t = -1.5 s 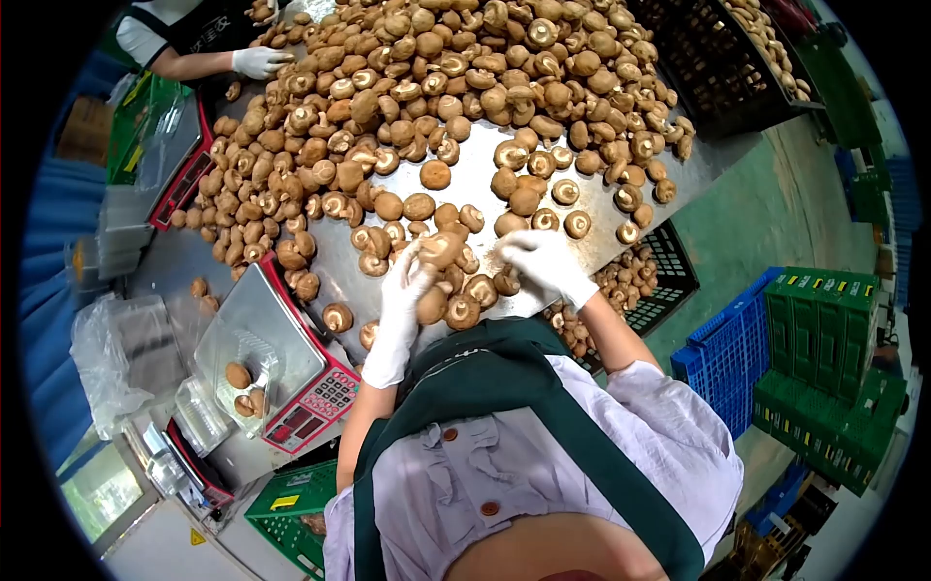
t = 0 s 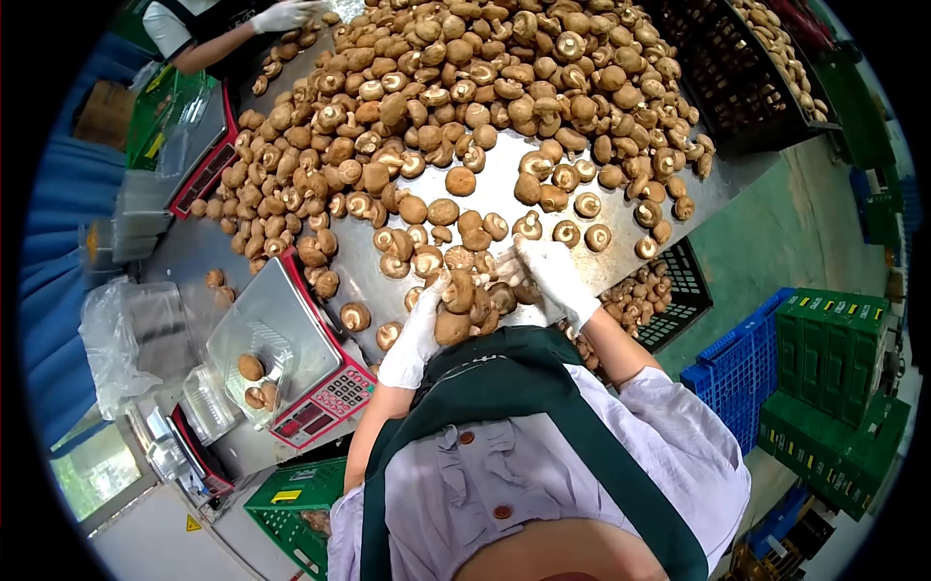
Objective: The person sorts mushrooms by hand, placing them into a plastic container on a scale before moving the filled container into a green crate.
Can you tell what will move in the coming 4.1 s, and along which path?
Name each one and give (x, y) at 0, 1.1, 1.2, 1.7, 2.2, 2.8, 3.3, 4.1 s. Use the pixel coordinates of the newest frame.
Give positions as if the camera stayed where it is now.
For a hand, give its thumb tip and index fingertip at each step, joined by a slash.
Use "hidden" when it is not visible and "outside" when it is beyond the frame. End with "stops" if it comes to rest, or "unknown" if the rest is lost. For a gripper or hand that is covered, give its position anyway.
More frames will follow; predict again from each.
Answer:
handful of brown mushrooms: (455, 306) (249, 358) (250, 366) stops
brown mushroom with pale stem: hidden (538, 260) (543, 253) (571, 242) (631, 246) (647, 247) stops
left hand: (440, 270)/(464, 275) (252, 340)/(231, 326) (258, 329)/(240, 315) (488, 324)/(494, 293) (509, 266)/(514, 241) (481, 283)/(483, 261) (479, 299)/(478, 278) (479, 296)/(477, 277)
right hand: (517, 240)/(502, 265) (540, 276)/(543, 244) (548, 265)/(544, 236) (596, 247)/(568, 237) (650, 220)/(632, 219) (591, 250)/(604, 224) (557, 203)/(567, 182) (563, 201)/(538, 201)

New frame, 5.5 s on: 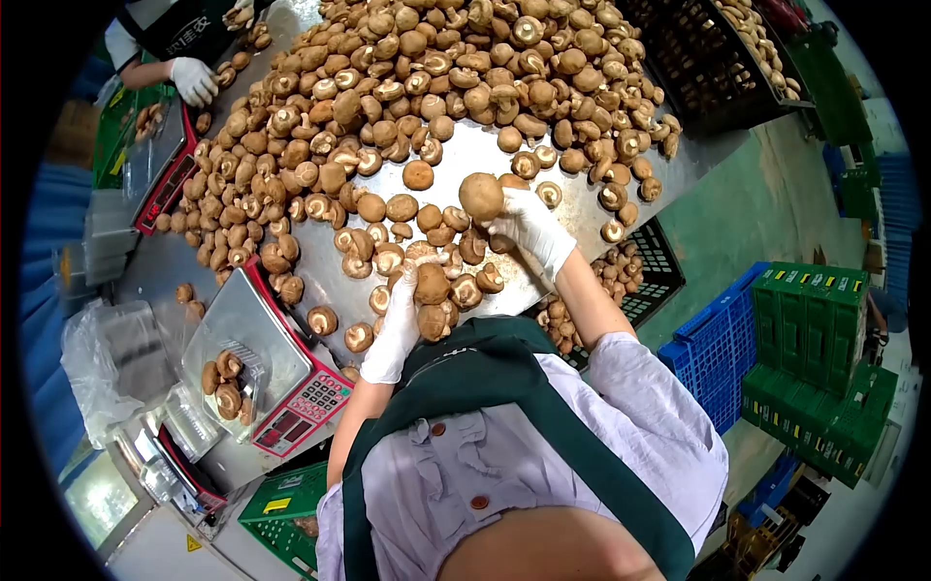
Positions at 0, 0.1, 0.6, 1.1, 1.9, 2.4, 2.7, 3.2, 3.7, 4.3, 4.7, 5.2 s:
pair of brown mushrooms: (432, 301) (435, 301) (337, 324) (265, 380) (199, 437) hidden hidden hidden hidden hidden hidden hidden
large round brown mushroom: (482, 195) (464, 216) (322, 299) (218, 385) (169, 436) (195, 393) (182, 423) (181, 448) (192, 431) (183, 428) (219, 390) (251, 330)
broad brown mushroom: hidden hidden hidden hidden (509, 162) (400, 247) (386, 265) (344, 301) (258, 346) (213, 366) stops
left hand: (406, 262)/(438, 261) (415, 267)/(444, 255) (340, 304)/(318, 274) (227, 382)/(191, 374) (165, 434)/(164, 423) (197, 389)/(186, 394) (179, 429)/(174, 413) (178, 454)/(166, 444) (185, 443)/(180, 434) (182, 440)/(168, 432) (233, 408)/(192, 403) (217, 448)/(194, 446)
right hand: (493, 200)/(477, 191) (479, 219)/(463, 216) (468, 239)/(468, 240) (533, 128)/(535, 124) (526, 165)/(509, 158) (397, 220)/(380, 229) (375, 246)/(361, 253) (324, 284)/(314, 300) (236, 340)/(235, 337) (225, 390)/(193, 366) (213, 414)/(196, 372) (227, 338)/(232, 320)

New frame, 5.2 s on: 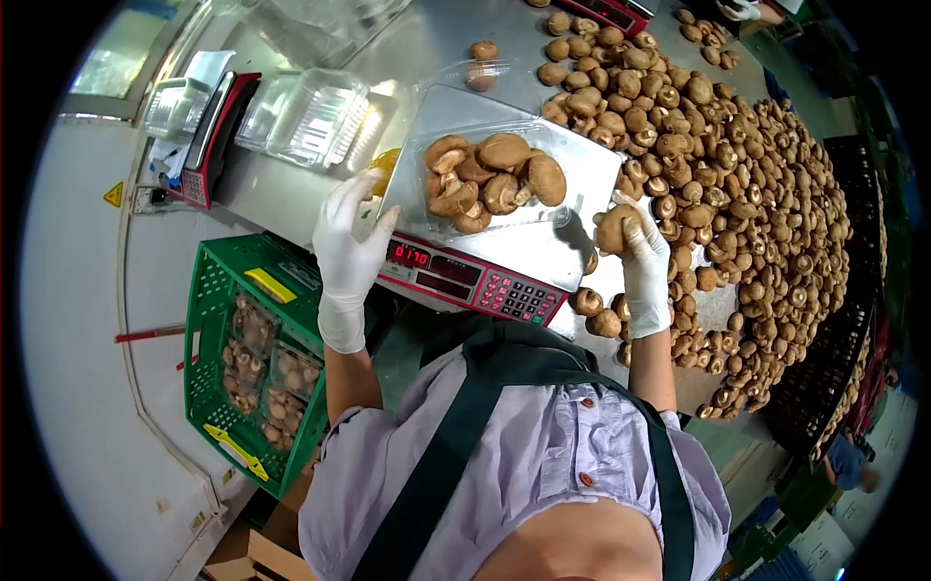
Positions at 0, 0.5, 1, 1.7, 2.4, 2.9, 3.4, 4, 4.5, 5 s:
clear plastic clamshell container: (487, 179) (487, 179) (487, 179) (487, 179) (487, 179) (497, 175) (492, 176) (502, 216) (497, 272) (389, 264)
large round brown mushroom: (618, 229) (597, 216) (464, 187) (463, 179) (463, 179) (463, 179) (463, 179) hidden hidden hidden
brown shiitake mushroom: (454, 200) (448, 206) (380, 185) (628, 310) hidden hidden hidden hidden hidden hidden
left hand: (395, 213)/(375, 173) (435, 232)/(433, 202) (383, 212)/(370, 190) (385, 166)/(382, 144) (400, 136)/(416, 108) (435, 207)/(431, 157) (440, 229)/(414, 194) (446, 256)/(430, 227) (442, 259)/(419, 235) (326, 318)/(335, 290)
right hand: (630, 219)/(616, 198) (589, 229)/(601, 188) (463, 216)/(471, 154) (636, 301)/(627, 285) (718, 347)/(719, 342) (549, 221)/(558, 192) (576, 218)/(574, 201) (575, 242)/(578, 231) (577, 248)/(574, 243) (452, 339)/(442, 318)

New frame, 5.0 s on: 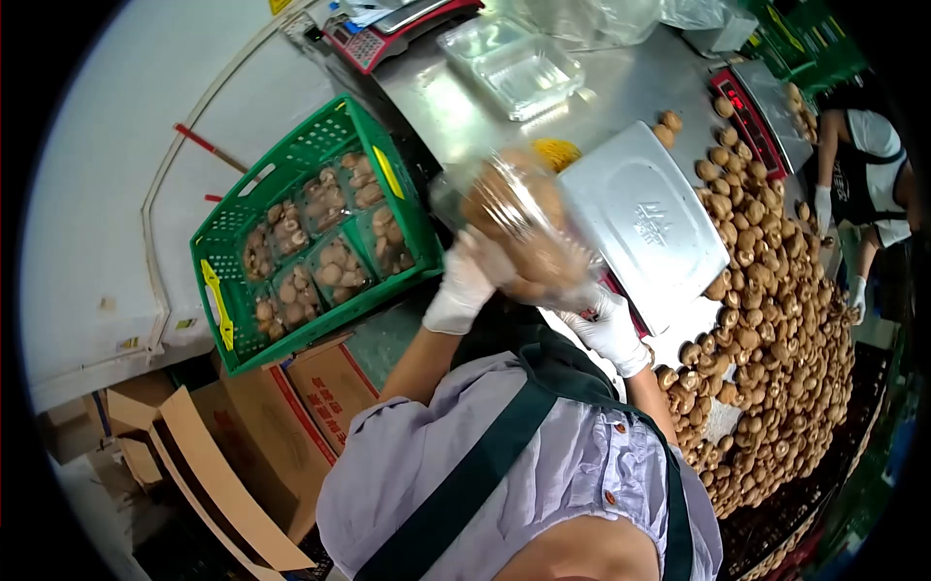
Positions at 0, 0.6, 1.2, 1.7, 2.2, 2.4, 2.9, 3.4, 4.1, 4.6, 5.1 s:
clear plastic clamshell container: (524, 225) (353, 175) hidden hidden hidden hidden hidden hidden hidden hidden hidden
clear plastic clamshell container: (516, 70) (516, 70) (516, 70) (528, 71) (656, 233) (662, 238) (695, 272) stops
round brown mushroom: hidden hidden hidden hidden hidden hidden hidden hidden (698, 418) (686, 416) (676, 417)
left hand: (465, 227)/(484, 211) (342, 163)/(328, 177) (528, 82)/(532, 66) (526, 78)/(523, 63) (643, 270)/(655, 267) (651, 278)/(662, 269) (700, 326)/(713, 308) (698, 408)/(710, 400) (713, 411)/(708, 414) (706, 409)/(703, 414) (698, 409)/(695, 417)
right hand: (561, 315)/(564, 293) (618, 305)/(617, 297) (651, 316)/(648, 310) (659, 366)/(658, 357) (669, 388)/(667, 380) (676, 408)/(676, 402) (695, 472)/(695, 473) (741, 449)/(754, 457) (723, 444)/(730, 438) (721, 438)/(734, 437) (746, 441)/(756, 442)

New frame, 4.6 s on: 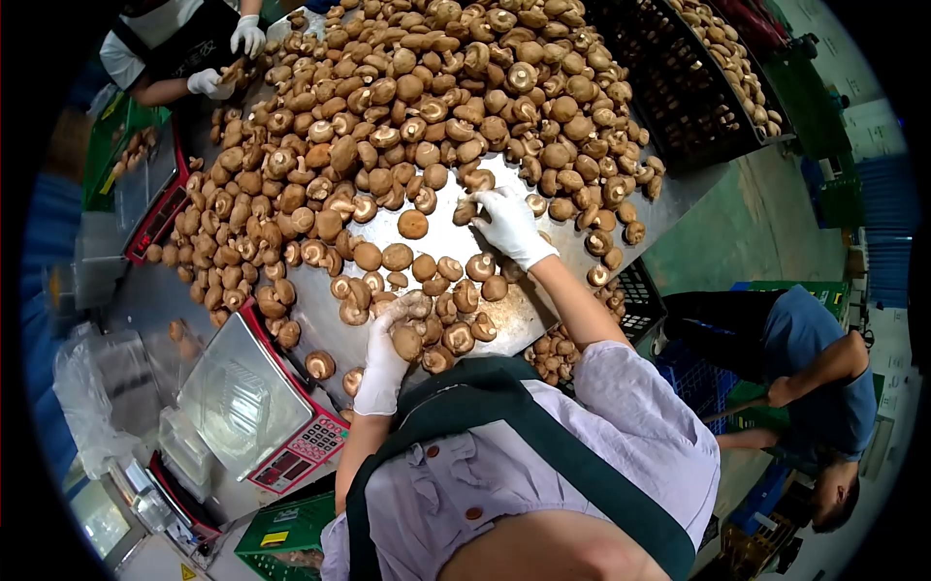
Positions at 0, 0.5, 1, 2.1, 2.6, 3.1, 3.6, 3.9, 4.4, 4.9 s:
round brown mushroom: (406, 341) (410, 352) (406, 355) (419, 351) (420, 350) (407, 347) (412, 346) (418, 348) (407, 358) (401, 361)
large brown mushroom with pale stem: hidden hidden hidden (474, 144) (425, 300) (400, 307) (411, 309) (417, 306) (403, 319) (392, 324)
brown shiitake mushroom: hidden hidden hidden hidden hidden (439, 161) (455, 258) (446, 259) (435, 291) (433, 287)
left hand: (399, 306)/(414, 297) (403, 314)/(421, 307) (398, 316)/(418, 309) (416, 309)/(415, 290) (410, 308)/(425, 296) (396, 313)/(403, 295) (402, 310)/(405, 291) (419, 313)/(387, 285) (408, 329)/(391, 296) (385, 324)/(388, 294)
right hand: (476, 223)/(476, 197) (484, 171)/(491, 146) (491, 174)/(495, 165) (486, 140)/(483, 139) (441, 293)/(426, 280) (438, 165)/(451, 150) (465, 251)/(434, 251) (455, 262)/(430, 266) (439, 298)/(436, 277) (441, 304)/(439, 267)

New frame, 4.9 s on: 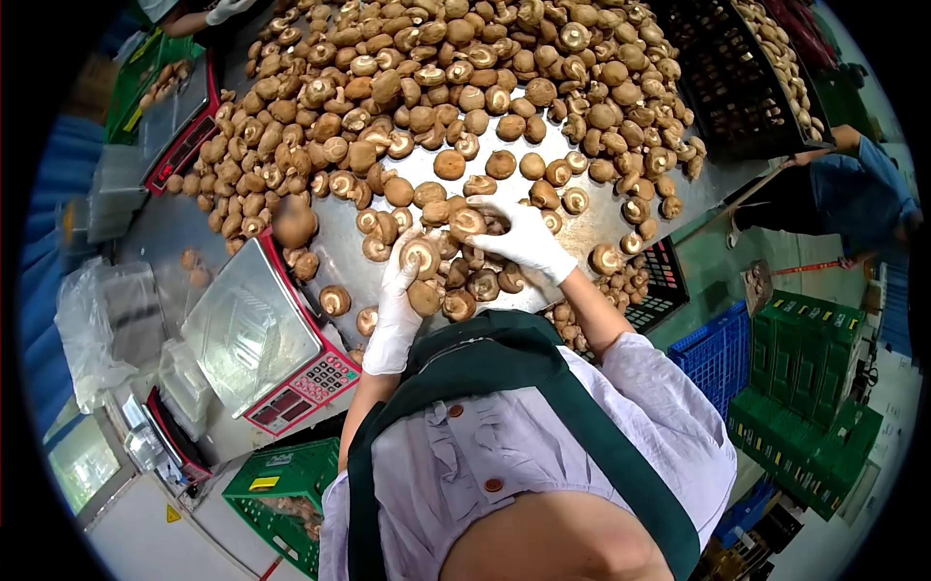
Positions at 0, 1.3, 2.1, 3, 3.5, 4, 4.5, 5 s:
round brown mushroom: (423, 298) (434, 303) (438, 307) (437, 308) (445, 309) (450, 307) (429, 306) (424, 299)
large brown mushroom with pale stem: (419, 259) (442, 263) (449, 270) (447, 271) (458, 272) (469, 266) hidden hidden
brown shiitake mushroom: hidden hidden hidden (579, 139) (573, 137) (476, 201) (409, 255) (409, 247)
left hand: (412, 256)/(417, 228) (423, 245)/(444, 236) (429, 250)/(451, 241) (427, 254)/(448, 243) (442, 254)/(464, 245) (431, 246)/(468, 239) (370, 259)/(435, 238) (374, 246)/(429, 226)
right hand: (473, 242)/(475, 205) (576, 131)/(559, 127) (600, 128)/(619, 106) (584, 149)/(585, 144) (574, 146)/(579, 137) (486, 214)/(487, 197) (456, 256)/(442, 215) (600, 155)/(592, 136)

